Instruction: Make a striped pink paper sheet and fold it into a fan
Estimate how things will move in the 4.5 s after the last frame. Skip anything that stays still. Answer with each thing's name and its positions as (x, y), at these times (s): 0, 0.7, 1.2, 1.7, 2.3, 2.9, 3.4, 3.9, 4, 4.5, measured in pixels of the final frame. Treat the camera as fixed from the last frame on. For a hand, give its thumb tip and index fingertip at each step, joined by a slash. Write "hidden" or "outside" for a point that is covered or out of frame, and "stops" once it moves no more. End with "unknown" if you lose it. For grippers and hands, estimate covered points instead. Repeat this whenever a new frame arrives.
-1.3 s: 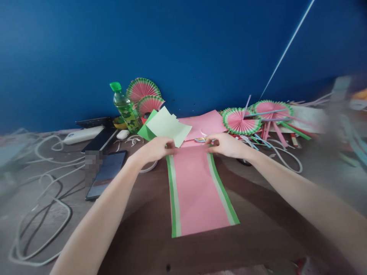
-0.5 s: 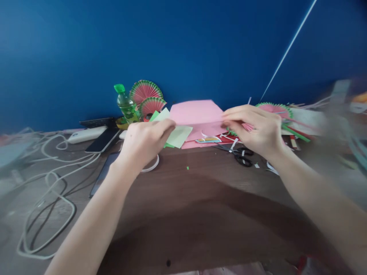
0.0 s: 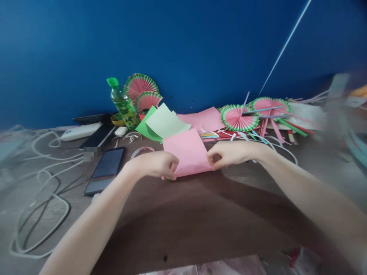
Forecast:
left hand: (175, 178)/(169, 177) (176, 182)/(170, 182) (177, 183)/(169, 182) (177, 184)/(168, 181) (176, 183)/(175, 173) (178, 184)/(188, 177) (176, 185)/(187, 180) (176, 184)/(181, 181) stops
right hand: (215, 170)/(217, 170) (212, 176)/(217, 175) (214, 179)/(219, 174) (214, 179)/(219, 175) (213, 179)/(220, 173) (215, 177)/(220, 173) (214, 178)/(219, 174) (213, 177)/(222, 169) (214, 177)/(222, 168) (191, 176)/(202, 169)

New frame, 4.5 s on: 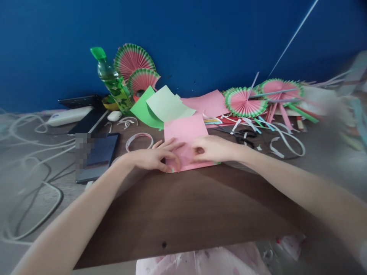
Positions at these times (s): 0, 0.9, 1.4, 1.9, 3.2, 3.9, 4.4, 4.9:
pink paper sheet with green striped edges: (187, 139) (188, 141) (189, 141) (189, 142) (187, 139) (188, 137) (192, 123) (197, 151)
left hand: (172, 172)/(177, 170) (174, 172)/(178, 170) (175, 172)/(178, 170) (174, 171)/(178, 170) (200, 174)/(205, 157) (197, 165)/(191, 166) (174, 127)/(173, 130) (161, 104)/(171, 101)
right hand: (191, 163)/(203, 157) (204, 167)/(209, 156) (212, 167)/(215, 158) (211, 165)/(215, 156) (211, 166)/(215, 156) (213, 158)/(213, 155) (210, 121)/(203, 126) (232, 98)/(226, 96)

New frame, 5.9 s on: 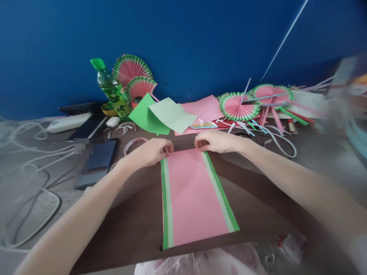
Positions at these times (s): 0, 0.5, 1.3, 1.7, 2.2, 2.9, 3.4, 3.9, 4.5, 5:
pink paper sheet with green striped edges: (193, 193) (194, 192) (196, 194) (196, 194) (198, 199) (203, 203) (202, 201) (201, 202) (205, 198) (203, 198)
left hand: (168, 154)/(172, 155) (168, 150)/(170, 153) (161, 157)/(166, 157) (162, 156)/(168, 158) (168, 161)/(171, 163) (170, 171)/(171, 172) (170, 173)/(180, 159) (172, 163)/(174, 166) (176, 158)/(179, 152) (181, 157)/(180, 156)
right hand: (199, 150)/(199, 151) (200, 149)/(199, 150) (201, 151)/(201, 152) (204, 148)/(202, 153) (204, 153)/(200, 157) (207, 159)/(201, 163) (204, 164)/(185, 155) (206, 160)/(199, 159) (200, 155)/(206, 151) (201, 157)/(204, 151)

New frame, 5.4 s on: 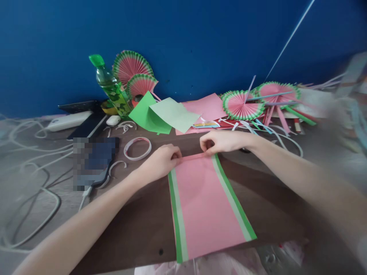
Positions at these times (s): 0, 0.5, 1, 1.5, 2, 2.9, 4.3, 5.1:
pink paper sheet with green striped edges: (204, 201) (196, 189) (181, 132) (185, 128) (186, 143) stops
left hand: (178, 159)/(179, 161) (172, 150)/(172, 154) (158, 127)/(165, 125) (165, 138)/(165, 141) (176, 163)/(174, 163) (176, 165)/(175, 163) (176, 166)/(176, 167) (174, 165)/(179, 167)
right hand: (205, 156)/(206, 154) (205, 150)/(205, 150) (211, 113)/(202, 114) (205, 134)/(205, 136) (205, 162)/(208, 158) (203, 162)/(208, 162) stops

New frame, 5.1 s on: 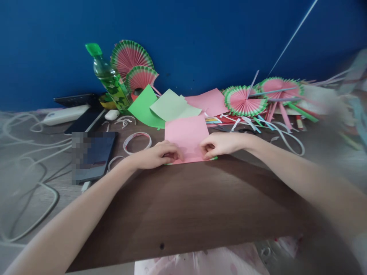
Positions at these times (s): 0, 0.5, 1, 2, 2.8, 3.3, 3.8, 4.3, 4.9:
pink paper sheet with green striped edges: (187, 140) (186, 139) (187, 139) (187, 139) (190, 150) (195, 180) stops
left hand: (175, 160)/(180, 162) (172, 159)/(186, 163) (171, 160)/(181, 165) (177, 163)/(177, 158) (171, 126)/(174, 131) (172, 146)/(172, 148) (167, 147)/(170, 148) (167, 146)/(169, 150) (169, 149)/(171, 153)
right hand: (206, 160)/(210, 157) (205, 159)/(197, 159) (207, 160)/(202, 164) (211, 160)/(203, 157) (206, 119)/(200, 125) (202, 142)/(200, 144) (206, 142)/(202, 146) (208, 140)/(201, 145) (206, 143)/(200, 146)

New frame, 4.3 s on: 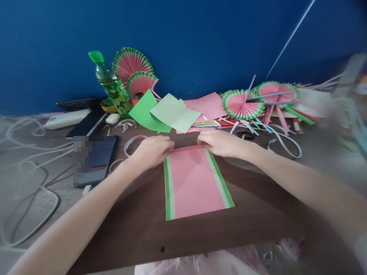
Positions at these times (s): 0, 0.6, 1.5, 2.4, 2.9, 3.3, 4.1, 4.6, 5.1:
pink paper sheet with green striped edges: (194, 180) (195, 181) (195, 183) (195, 184) (198, 187) (193, 184) (183, 112) (187, 140) (187, 141)
left hand: (167, 149)/(169, 153) (170, 153)/(171, 156) (171, 165)/(181, 150) (169, 157)/(173, 158) (177, 154)/(177, 154) (174, 152)/(177, 154) (163, 132)/(165, 134) (176, 156)/(173, 157) (174, 157)/(173, 159)
right hand: (208, 143)/(201, 148) (205, 146)/(200, 149) (208, 157)/(188, 150) (209, 153)/(205, 157) (203, 152)/(206, 151) (202, 150)/(204, 150) (207, 124)/(205, 127) (206, 153)/(207, 152) (206, 157)/(209, 155)

